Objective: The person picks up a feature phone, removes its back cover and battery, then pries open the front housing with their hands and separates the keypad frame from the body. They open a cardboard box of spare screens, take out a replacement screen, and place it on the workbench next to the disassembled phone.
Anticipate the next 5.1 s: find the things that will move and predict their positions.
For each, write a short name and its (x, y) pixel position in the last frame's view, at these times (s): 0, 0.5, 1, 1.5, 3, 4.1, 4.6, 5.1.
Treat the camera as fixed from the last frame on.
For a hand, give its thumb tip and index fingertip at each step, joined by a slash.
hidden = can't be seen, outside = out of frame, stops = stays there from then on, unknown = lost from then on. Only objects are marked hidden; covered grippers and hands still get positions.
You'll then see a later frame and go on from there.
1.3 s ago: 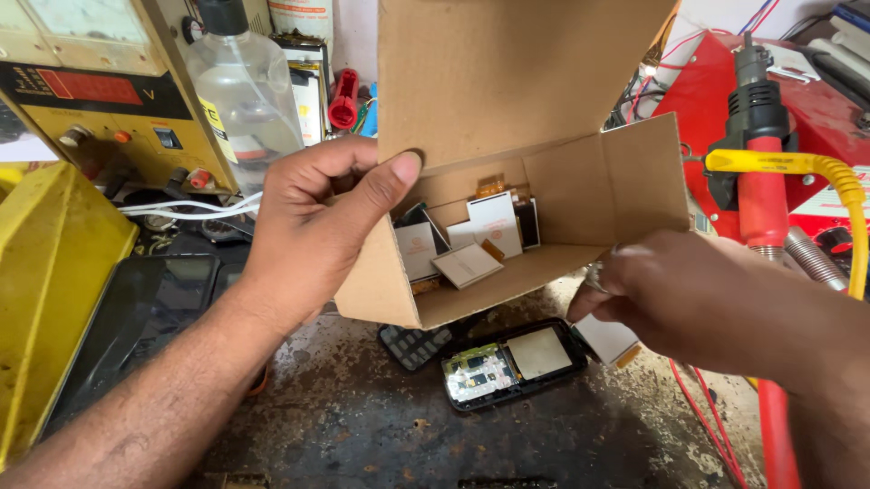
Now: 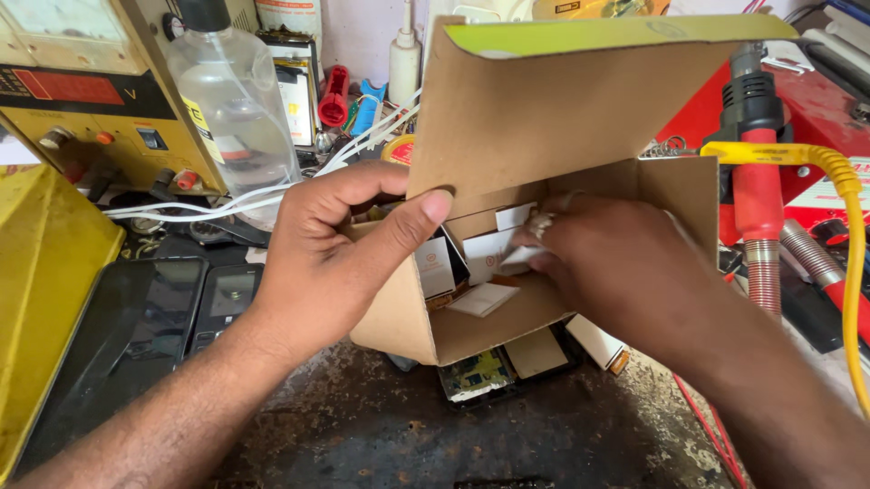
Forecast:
yellow-green cardboard box of screens: (530, 217) (521, 213) (527, 217) (536, 223) (487, 165) (525, 200) (487, 207) (467, 219)
small white phone screen with red stamp: (525, 251) (570, 216) (525, 233) hidden hidden hidden hidden hidden
left hand: (437, 212)/(439, 198) (432, 206)/(439, 199) (434, 208)/(438, 201) (442, 221)/(444, 201) (317, 88)/(353, 113) (432, 245)/(390, 115) (392, 207)/(282, 17) (321, 159)/(367, 84)
right hand: (536, 271)/(519, 229) (587, 231)/(596, 193) (574, 232)/(555, 200) (541, 263)/(514, 204) (852, 102)/(755, 28) (739, 89)/(678, 113) (660, 157)/(648, 107) (583, 200)/(572, 197)

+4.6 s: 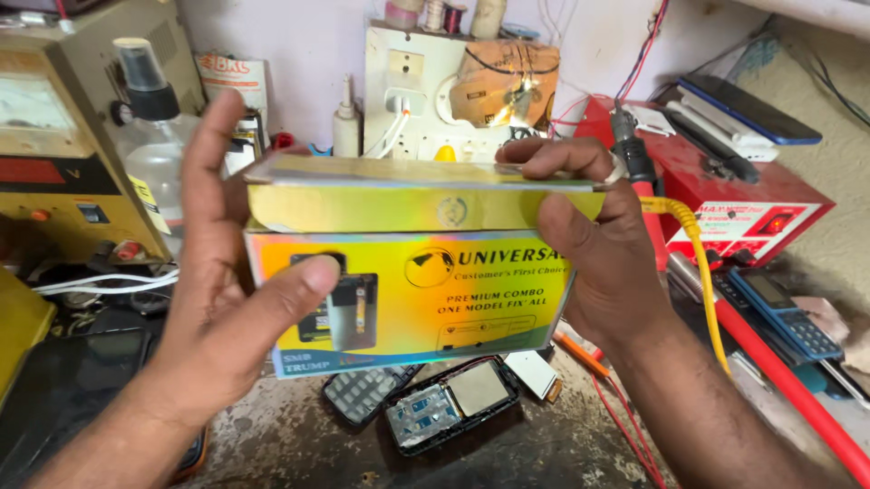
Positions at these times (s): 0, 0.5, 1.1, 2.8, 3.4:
yellow-green cardboard box of screens: (415, 265) (399, 276) (360, 267) hidden hidden
left hand: (329, 271)/(222, 110) (259, 235)/(303, 161) (211, 229)/(229, 122) (469, 431)/(446, 375) (458, 463)/(441, 381)
right hand: (549, 216)/(539, 176) (496, 254)/(489, 250) (504, 386)/(504, 171) outside (531, 393)/(536, 352)

